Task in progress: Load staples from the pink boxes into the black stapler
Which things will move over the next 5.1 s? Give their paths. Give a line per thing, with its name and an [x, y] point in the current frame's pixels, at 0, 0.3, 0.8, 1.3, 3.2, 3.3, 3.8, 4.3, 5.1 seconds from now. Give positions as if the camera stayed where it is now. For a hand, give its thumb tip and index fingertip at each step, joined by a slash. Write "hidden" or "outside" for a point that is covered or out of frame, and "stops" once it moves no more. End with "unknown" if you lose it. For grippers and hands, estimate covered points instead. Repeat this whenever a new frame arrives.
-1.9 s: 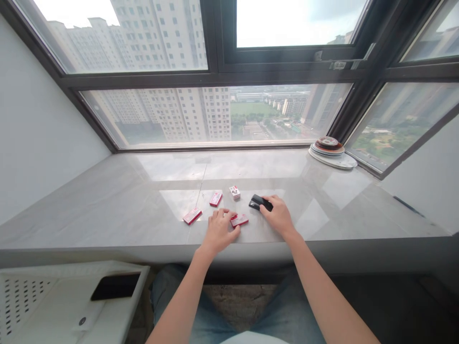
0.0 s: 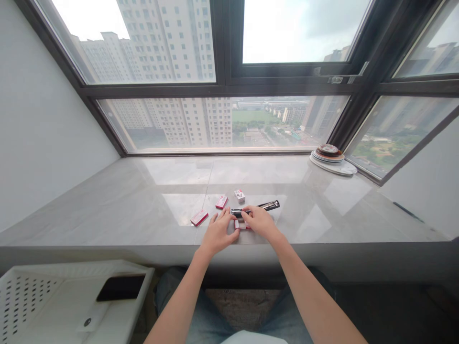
black stapler: [255, 209] [255, 209] [253, 210] [254, 211] [258, 210] [263, 210] [268, 211] stops
pink staple box: [242, 226] [242, 226] [241, 225] [247, 224] [251, 225] [251, 225] [252, 227] [244, 226] hidden
left hand: [237, 231]/[237, 223] [237, 231]/[238, 221] [236, 231]/[236, 222] [239, 222]/[238, 229] [276, 253]/[293, 268] [259, 233]/[275, 240] [253, 236]/[254, 218] [240, 232]/[243, 216] [228, 213]/[225, 196]
right hand: [243, 214]/[244, 214] [234, 211]/[235, 211] [243, 228]/[244, 228] [258, 223]/[260, 228] [258, 209]/[262, 208] [262, 209]/[267, 209] [267, 208]/[271, 210] stops

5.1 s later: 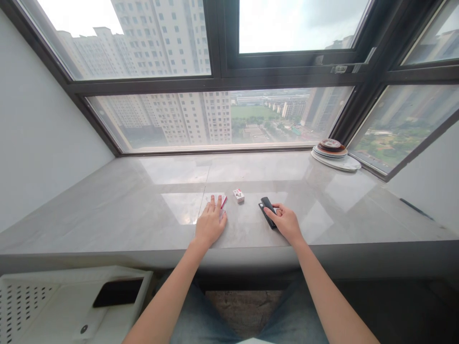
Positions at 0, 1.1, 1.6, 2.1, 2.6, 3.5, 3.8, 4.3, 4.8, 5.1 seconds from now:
black stapler: [268, 212] [251, 212] [203, 208] [195, 206] stops
pink staple box: hidden [239, 220] hidden hidden hidden [186, 214] stops
pink staple box: [222, 202] [226, 198] [205, 200] [185, 202] stops
small white patterned box: [239, 196] [235, 201] [212, 200] [190, 200] stops
left hand: [226, 214]/[222, 197] [238, 215]/[240, 206] [198, 206]/[201, 197] [187, 206]/[185, 197] [210, 215]/[212, 203] [236, 211]/[234, 199] [236, 211]/[233, 199] [235, 214]/[233, 202] [236, 218]/[233, 204] [236, 219]/[232, 204]
right hand: [269, 209]/[272, 212] [251, 210]/[250, 209] [203, 209]/[204, 211] [197, 205]/[197, 205] [239, 207]/[236, 200] unknown

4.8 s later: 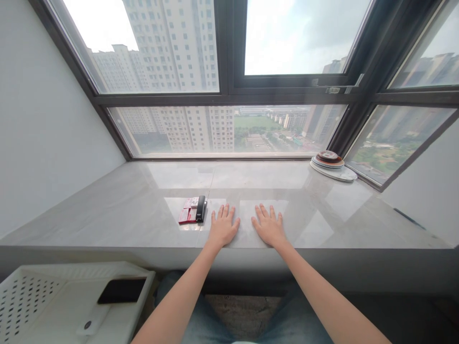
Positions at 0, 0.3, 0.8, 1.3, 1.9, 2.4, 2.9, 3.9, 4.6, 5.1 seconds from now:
black stapler: [201, 208] [201, 208] [201, 208] [201, 208] [201, 208] [225, 205] [245, 207] stops
pink staple box: [191, 215] [191, 215] [191, 215] [191, 215] [191, 215] [191, 215] [191, 215] [236, 228] [239, 225] [249, 223]
left hand: [238, 220]/[235, 207] [238, 220]/[235, 207] [238, 221]/[235, 208] [237, 220]/[235, 209] [235, 226]/[238, 212] [231, 221]/[234, 225] [238, 222]/[235, 211] [236, 230]/[236, 222] [238, 229]/[239, 214] [237, 227]/[237, 215]
right hand: [254, 219]/[256, 207] [254, 220]/[257, 208] [254, 220]/[256, 208] [254, 220]/[255, 207] [215, 211]/[223, 196] [226, 208]/[222, 199] [252, 194]/[248, 192] [244, 221]/[246, 228] [247, 223]/[246, 224] [259, 219]/[257, 218]

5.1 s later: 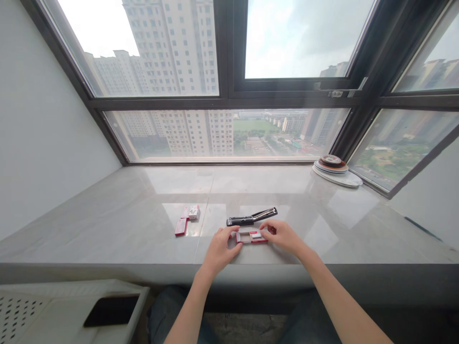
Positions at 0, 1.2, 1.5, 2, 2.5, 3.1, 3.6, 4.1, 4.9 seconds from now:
black stapler: [252, 219] [254, 222] [253, 224] [255, 225] [243, 225] [267, 222] [256, 230] stops
pink staple box: [181, 226] [181, 226] [181, 226] [181, 226] [181, 226] [181, 226] [181, 226] [184, 225] [249, 234]
left hand: [240, 243]/[240, 228] [236, 234]/[234, 226] [236, 234]/[234, 227] [236, 234]/[234, 227] [236, 233]/[234, 226] [243, 250]/[265, 249] [249, 247]/[252, 227] [191, 227]/[182, 219] [255, 247]/[254, 228]
right hand: [264, 233]/[262, 231] [243, 227]/[242, 222] [244, 225]/[247, 223] [262, 227]/[266, 234] [245, 223]/[246, 218] [261, 215]/[264, 215] [258, 223]/[255, 222] unknown

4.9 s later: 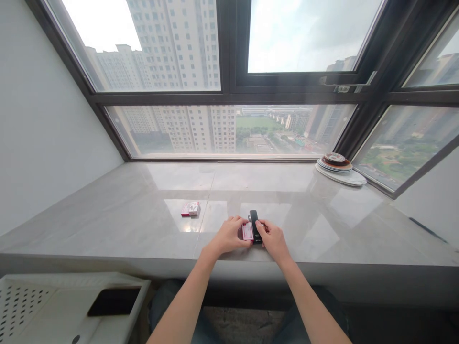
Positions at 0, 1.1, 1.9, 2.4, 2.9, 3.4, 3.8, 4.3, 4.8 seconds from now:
black stapler: [255, 226] [254, 226] [254, 225] [254, 224] [311, 215] stops
pink staple box: [248, 241] [248, 241] [247, 238] [246, 238] [307, 228] [303, 227] stops
pink staple box: [247, 231] [248, 237] [246, 236] [246, 235] [307, 226] [303, 224] stops
pink staple box: [186, 210] [246, 228] [246, 228] [246, 227] [306, 220] [302, 219] stops
small white patterned box: [194, 208] [194, 208] [218, 209] [243, 213] [297, 205] stops
left hand: [253, 244]/[252, 226] [247, 240]/[249, 219] [218, 205]/[217, 208] [246, 214]/[244, 215] [299, 203]/[289, 203] [259, 216]/[262, 214] [223, 229]/[223, 215] [225, 225]/[223, 212] unknown
right hand: [259, 223]/[256, 224] [258, 223]/[256, 225] [249, 243]/[250, 227] [250, 241]/[249, 226] [307, 231]/[304, 224] [315, 226]/[321, 216] [280, 235]/[285, 244] [261, 229]/[262, 215] [261, 229]/[262, 215]

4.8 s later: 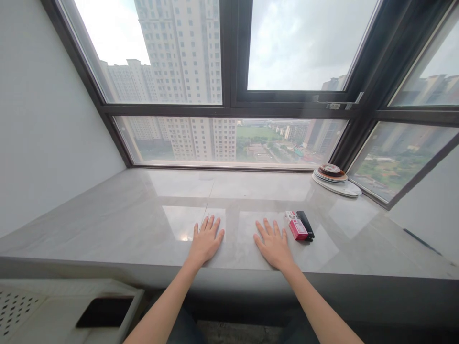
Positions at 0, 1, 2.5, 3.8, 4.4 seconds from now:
black stapler: [306, 225] [306, 225] [306, 225] [272, 231] [271, 232]
pink staple box: [299, 233] [299, 233] [299, 233] hidden [210, 229]
pink staple box: [298, 228] [298, 228] [298, 228] [221, 214] [222, 212]

